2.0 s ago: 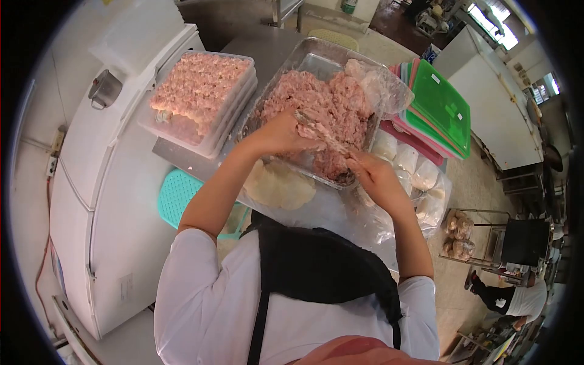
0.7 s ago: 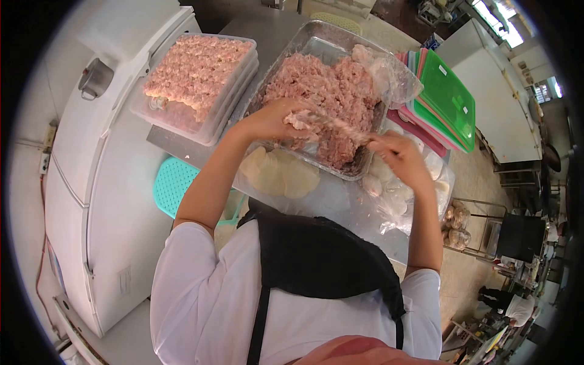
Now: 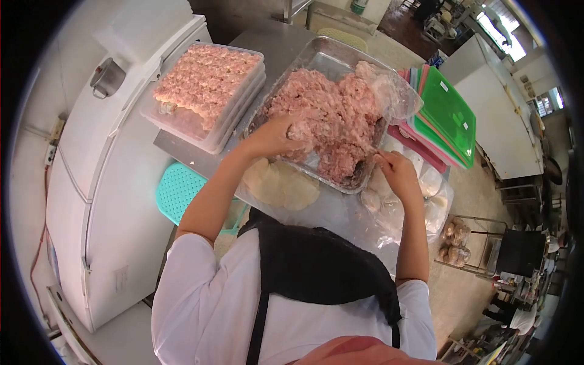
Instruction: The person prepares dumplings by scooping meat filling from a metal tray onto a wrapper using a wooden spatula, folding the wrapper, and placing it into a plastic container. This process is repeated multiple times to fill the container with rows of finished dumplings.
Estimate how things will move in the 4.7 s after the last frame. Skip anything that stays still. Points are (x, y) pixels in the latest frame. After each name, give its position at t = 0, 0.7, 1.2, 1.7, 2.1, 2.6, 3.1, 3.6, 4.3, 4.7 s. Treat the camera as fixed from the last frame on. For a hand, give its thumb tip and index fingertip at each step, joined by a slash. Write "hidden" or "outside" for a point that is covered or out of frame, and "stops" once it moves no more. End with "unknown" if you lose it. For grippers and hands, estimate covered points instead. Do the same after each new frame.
wooden spatula: (351, 146) (313, 139) (268, 143) (279, 180) (283, 189) (211, 142) (197, 143) (250, 168) (306, 175) (347, 176)
meat dumpling in round wrapper: (300, 133) (266, 124) (179, 108) (194, 120) (198, 121) (186, 121) (188, 128) (188, 106) hidden hidden
left hand: (306, 148)/(310, 121) (275, 142)/(281, 117) (179, 121)/(181, 99) (191, 134)/(203, 103) (191, 131)/(206, 111) (180, 120)/(189, 100) (182, 131)/(194, 107) (182, 117)/(194, 96) (160, 101)/(164, 83) (201, 113)/(207, 104)
right hand: (376, 160)/(377, 154) (334, 165)/(337, 156) (276, 171)/(281, 163) (277, 208)/(279, 201) (282, 217)/(284, 211) (222, 160)/(236, 158) (210, 157)/(220, 152) (249, 189)/(263, 183) (307, 201)/(317, 195) (364, 187)/(370, 194)

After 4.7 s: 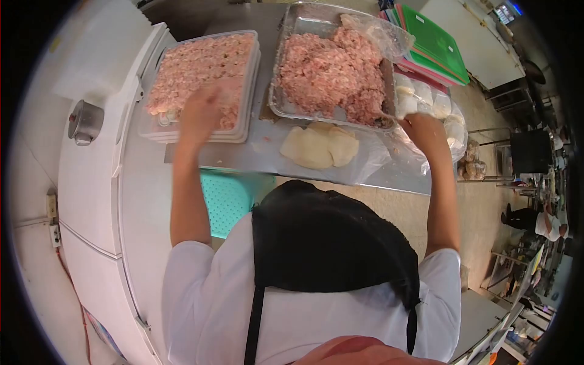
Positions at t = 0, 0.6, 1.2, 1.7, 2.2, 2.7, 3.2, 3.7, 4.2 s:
wooden spatula: (385, 116) (381, 108) (375, 122) (360, 105) (348, 71) (351, 78) (367, 88) (375, 75) (352, 58)
meat dumpling in round wrapper: hidden hidden (339, 128) (310, 74) (334, 52) (325, 69) (323, 78) (327, 75) (360, 75)
left hand: (230, 95)/(230, 86) (343, 154)/(345, 146) (319, 116)/(329, 111) (302, 74)/(299, 57) (301, 38)/(323, 33) (304, 51)/(315, 50) (301, 62)/(314, 59) (323, 61)/(327, 56) (367, 88)/(361, 70)
right hand: (405, 120)/(411, 125) (393, 107)/(393, 108) (392, 126)/(393, 127) (379, 110)/(374, 113) (353, 80)/(350, 77) (373, 98)/(373, 89) (389, 104)/(385, 96) (405, 86)/(401, 80) (384, 70)/(386, 88)

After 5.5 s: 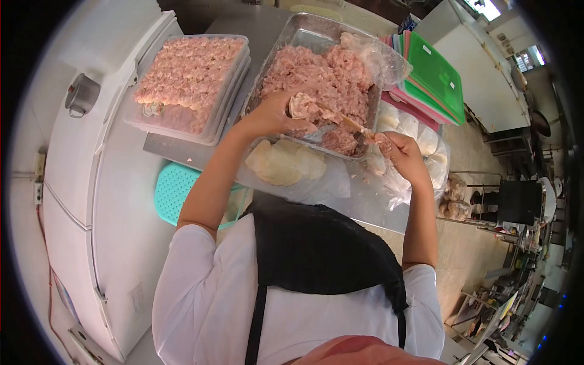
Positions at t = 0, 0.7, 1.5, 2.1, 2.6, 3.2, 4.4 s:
wooden spatula: (347, 121) (369, 117) (355, 120) (361, 122) (349, 115) (296, 125) (316, 179)
meat dumpling in round wrapper: (303, 107) (323, 105) (326, 109) (322, 108) (306, 106) (258, 113) (187, 117)
left hand: (313, 127)/(317, 92) (338, 121)/(333, 75) (340, 122)/(337, 101) (336, 123)/(326, 95) (316, 121)/(307, 99) (272, 130)/(273, 106) (190, 118)/(187, 91)
right hand: (377, 139)/(371, 138) (395, 134)/(390, 127) (382, 131)/(377, 123) (385, 135)/(379, 126) (367, 127)/(367, 121) (330, 142)/(331, 131) (317, 206)/(315, 201)

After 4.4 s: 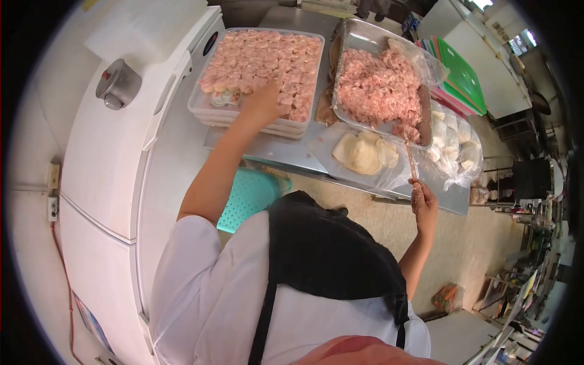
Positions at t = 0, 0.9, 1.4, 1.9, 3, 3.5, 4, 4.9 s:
wooden spatula: (412, 162) (417, 135) (429, 134) (416, 127) (400, 103) (409, 104) (435, 101) (433, 97)
meat dumpling in round wrapper: hidden hidden hidden (392, 151) (356, 77) (379, 88) (400, 82) (392, 87)
left hand: (285, 107)/(278, 80) (276, 105)/(273, 93) (389, 163)/(394, 155) (394, 145)/(389, 143) (350, 68)/(355, 67) (360, 60)/(380, 69) (399, 65)/(399, 64) (401, 97)/(393, 85)
right hand: (416, 185)/(410, 181) (433, 151)/(434, 154) (442, 137)/(444, 140) (429, 133)/(429, 134) (412, 113)/(406, 115) (421, 126)/(420, 115) (449, 120)/(444, 114) (448, 118)/(444, 107)

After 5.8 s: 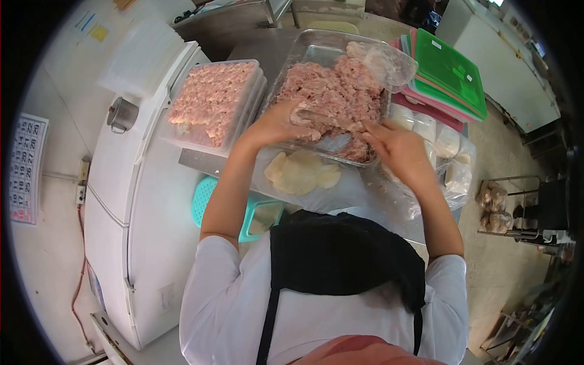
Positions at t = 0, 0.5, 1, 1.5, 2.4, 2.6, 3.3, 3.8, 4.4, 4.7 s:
wooden spatula: (336, 122) (276, 127) (215, 134) (310, 170) (314, 158) (313, 139) (362, 137) (359, 138) (352, 140) (328, 148)
meat dumpling in round wrapper: (304, 118) (252, 125) (199, 133) (194, 130) (197, 131) (196, 131) hidden hidden hidden hidden
meat dumpling in round wrapper: hidden hidden hidden hidden hidden hidden hidden (319, 171) (272, 140) (250, 123)
left hand: (309, 130)/(308, 106) (258, 138)/(257, 120) (205, 146)/(206, 127) (193, 139)/(194, 119) (193, 142)/(202, 126) (190, 139)/(194, 131) (318, 181)/(326, 173) (323, 168)/(323, 166) (269, 133)/(280, 134) (244, 121)/(250, 120)
right hand: (372, 138)/(371, 125) (310, 146)/(309, 132) (236, 149)/(239, 136) (309, 201)/(313, 194) (318, 181)/(322, 174) (325, 169)/(327, 162) (374, 152)/(377, 154) (372, 147)/(375, 148) (375, 145)/(379, 148) (343, 159)/(347, 162)

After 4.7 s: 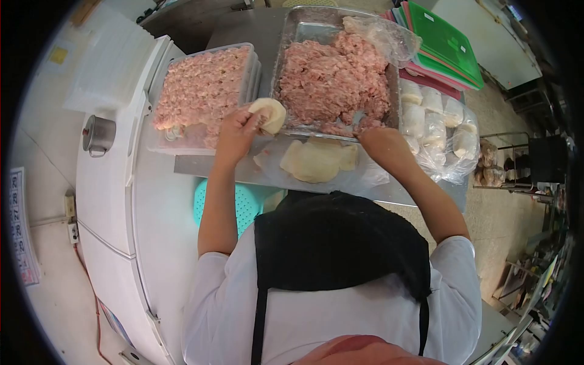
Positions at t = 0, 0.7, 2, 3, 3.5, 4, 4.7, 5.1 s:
wooden spatula: (352, 131) (328, 119) (342, 101) (374, 105) (394, 101) (372, 114) (265, 146) (224, 160)
meat dumpling in round wrapper: (267, 115) (289, 107) (301, 89) (330, 98) (341, 97) (330, 107) (224, 138) (199, 143)
left hand: (262, 114)/(266, 112) (278, 110)/(285, 97) (269, 60)/(306, 63) (338, 105)/(332, 85) (353, 108)/(345, 77) (340, 123)/(337, 97) (244, 160)/(240, 135) (207, 157)/(203, 132)
right hand: (370, 141)/(373, 144) (340, 123)/(343, 133) (369, 119)/(367, 104) (396, 118)/(390, 105) (420, 118)/(414, 110) (407, 129)/(404, 111) (298, 163)/(298, 144) (256, 182)/(260, 164)

